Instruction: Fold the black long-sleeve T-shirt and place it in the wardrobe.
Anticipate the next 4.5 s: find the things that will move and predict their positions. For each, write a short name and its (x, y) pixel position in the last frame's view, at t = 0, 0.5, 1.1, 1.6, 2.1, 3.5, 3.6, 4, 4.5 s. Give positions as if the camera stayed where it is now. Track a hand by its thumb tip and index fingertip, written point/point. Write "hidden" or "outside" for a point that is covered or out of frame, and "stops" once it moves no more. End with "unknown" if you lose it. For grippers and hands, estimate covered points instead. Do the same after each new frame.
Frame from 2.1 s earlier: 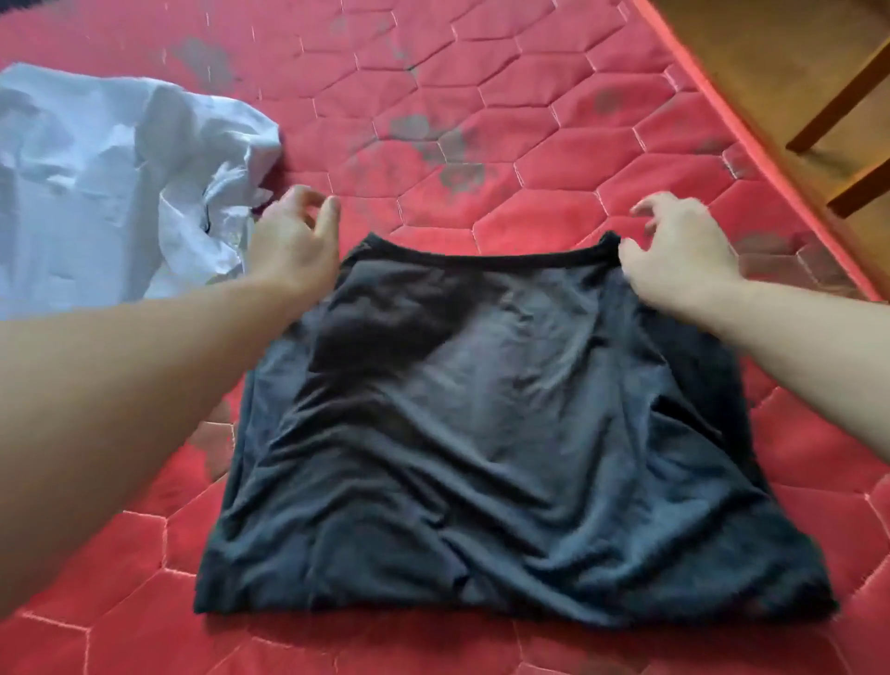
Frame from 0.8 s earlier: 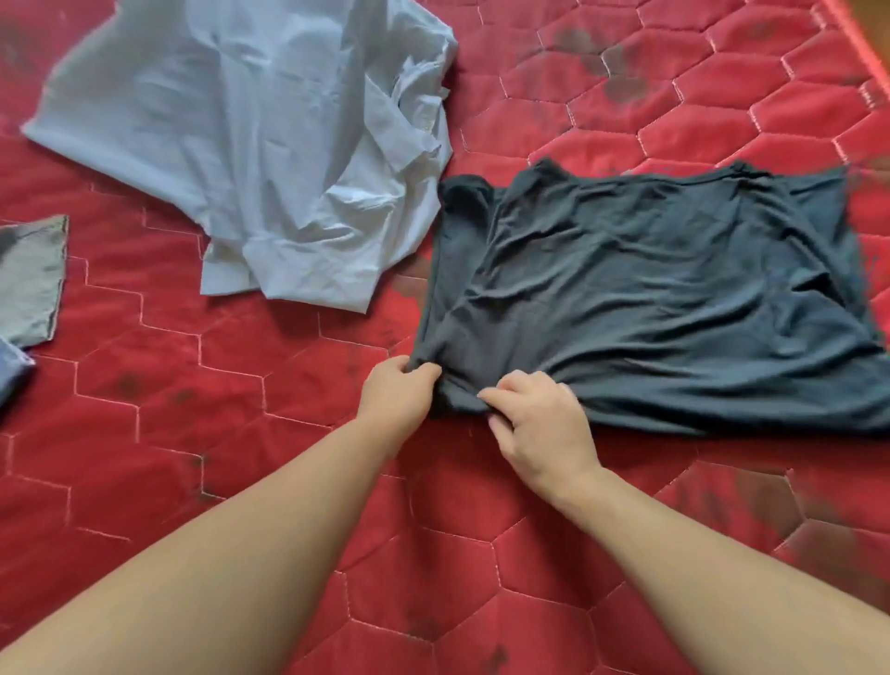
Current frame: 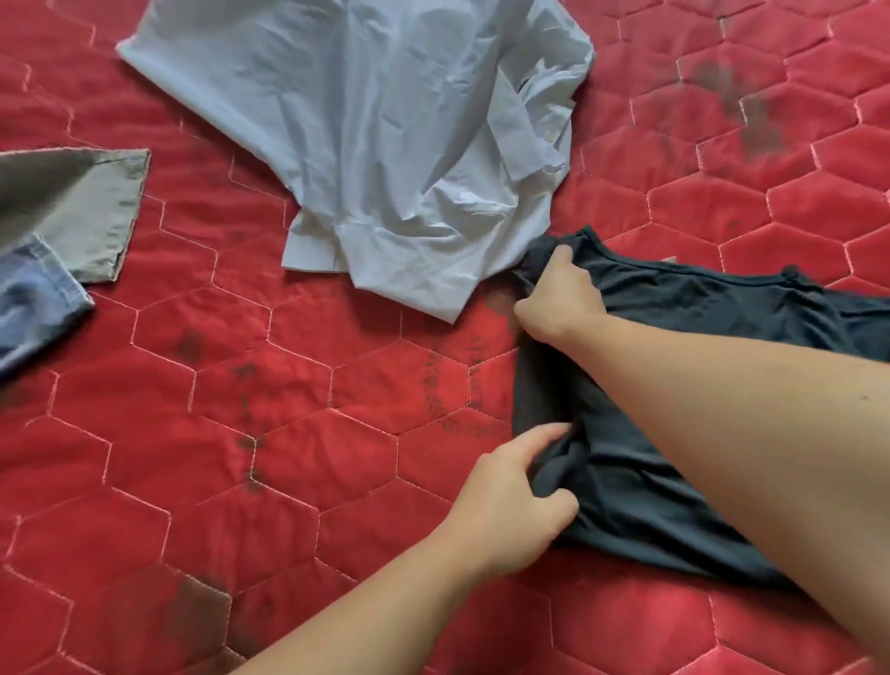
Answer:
black long-sleeve T-shirt: (661, 445) (749, 421) (768, 432) (772, 426) outside (803, 467) (809, 433) (763, 409) (743, 460)
left hand: (563, 497)/(580, 425) (889, 553)/(886, 480) outside (739, 497)/(694, 463) (851, 450)/(813, 428) (759, 411)/(766, 427) (685, 311)/(669, 303) (669, 371)/(612, 393) (672, 437)/(640, 447)
right hand: (530, 301)/(549, 274) (792, 266)/(776, 296) outside (871, 528)/outside outside outside outside (832, 439)/(830, 463) (794, 482)/(773, 482)

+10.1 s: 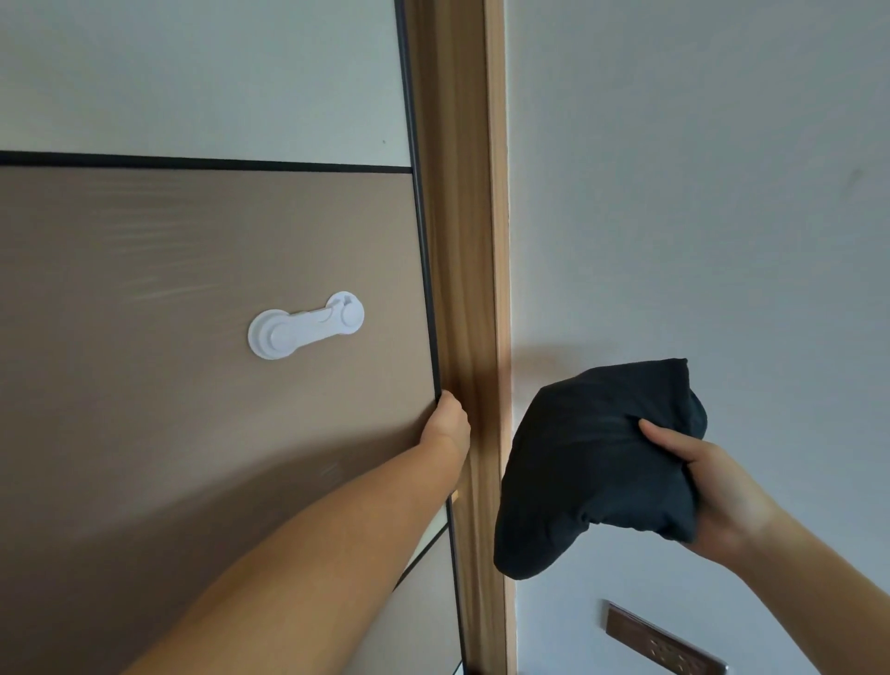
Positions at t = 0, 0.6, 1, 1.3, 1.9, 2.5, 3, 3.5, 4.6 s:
black long-sleeve T-shirt: (598, 452) (614, 505) (541, 624) outside outside hidden outside (242, 616) (169, 549)
sliding wardrobe door: (216, 341) (79, 377) outside outside outside hidden hidden hidden hidden
left hand: (450, 457)/(455, 421) (410, 534)/(396, 469) (304, 638)/(270, 562) outside outside outside outside (131, 628)/(145, 637) (68, 587)/(50, 585)
right hand: (634, 430)/(606, 431) (657, 474)/(619, 466) (583, 579)/(545, 551) outside/(445, 674) outside unknown

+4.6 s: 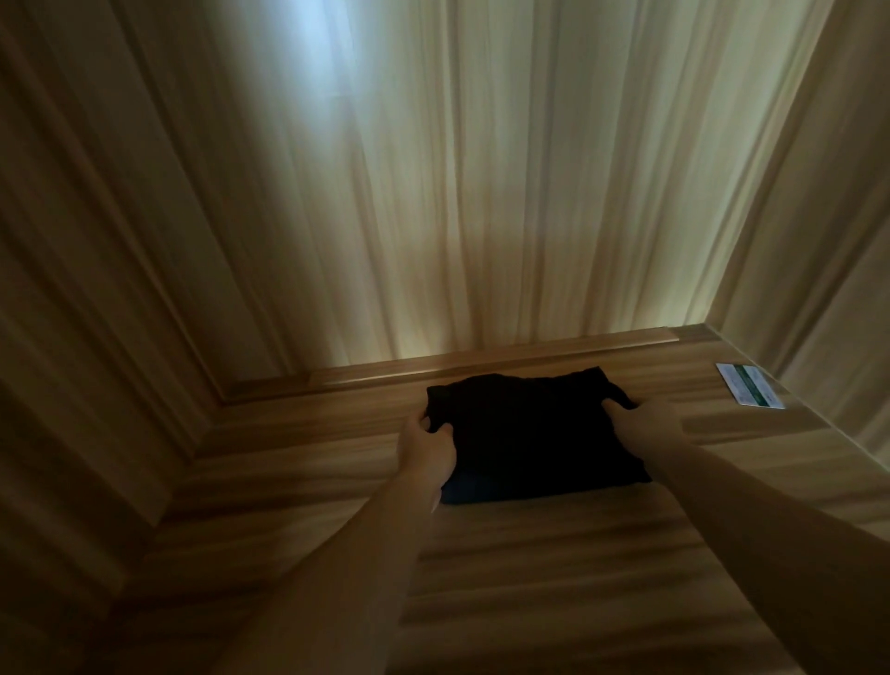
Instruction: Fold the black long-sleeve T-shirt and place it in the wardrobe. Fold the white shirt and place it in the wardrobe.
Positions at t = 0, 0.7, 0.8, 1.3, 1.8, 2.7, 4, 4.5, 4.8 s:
black long-sleeve T-shirt: (535, 436) (507, 433) (507, 433) (507, 433) hidden hidden hidden hidden hidden
left hand: (445, 421)/(431, 404) (644, 472)/(639, 409) (733, 543)/(735, 456) unknown
right hand: (604, 400)/(614, 423) (828, 471)/(838, 404) outside unknown

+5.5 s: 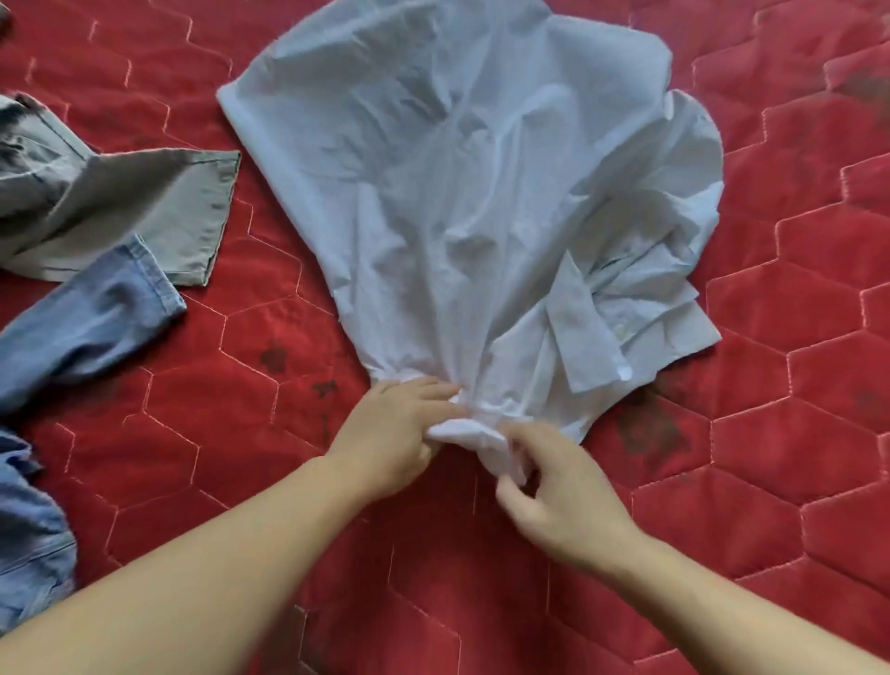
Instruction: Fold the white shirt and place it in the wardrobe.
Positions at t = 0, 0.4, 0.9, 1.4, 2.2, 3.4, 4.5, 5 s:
white button-up shirt: (480, 209) (470, 317) (478, 399) (548, 467) hidden hidden hidden (596, 364)
left hand: (446, 426)/(477, 407) (598, 609)/(563, 558) (540, 528)/(589, 507) outside/(812, 623) unknown
right hand: (498, 476)/(494, 458) (603, 436)/(586, 404) (592, 592)/(603, 539) outside unknown

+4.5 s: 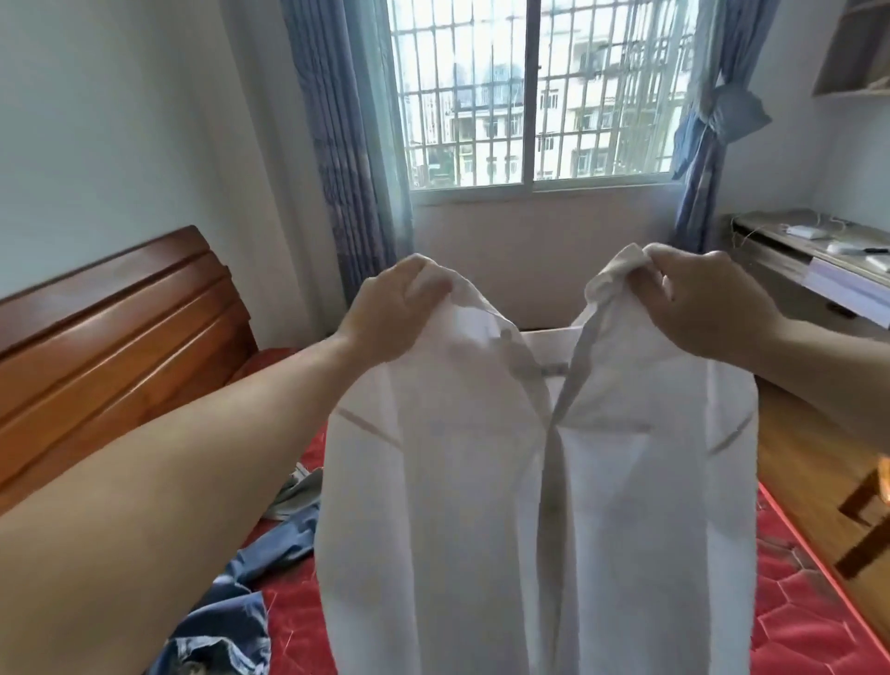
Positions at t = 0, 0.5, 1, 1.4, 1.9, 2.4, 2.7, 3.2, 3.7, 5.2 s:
white button-up shirt: (542, 487) (506, 539) (495, 570) (495, 570) (492, 567) (505, 579) (509, 582) (514, 581) (515, 585) (508, 588)
left hand: (444, 271)/(443, 284) (493, 485)/(492, 458) (470, 602)/(471, 579) outside/(454, 629) outside/(456, 654) outside/(457, 660) (445, 645)/(439, 657) (450, 661)/(452, 657) outside/(466, 655) outside
right hand: (632, 260)/(647, 282) (511, 476)/(514, 448) (535, 582)/(543, 561) outside/(502, 651) outside outside outside outside (489, 641)/(491, 653) outside

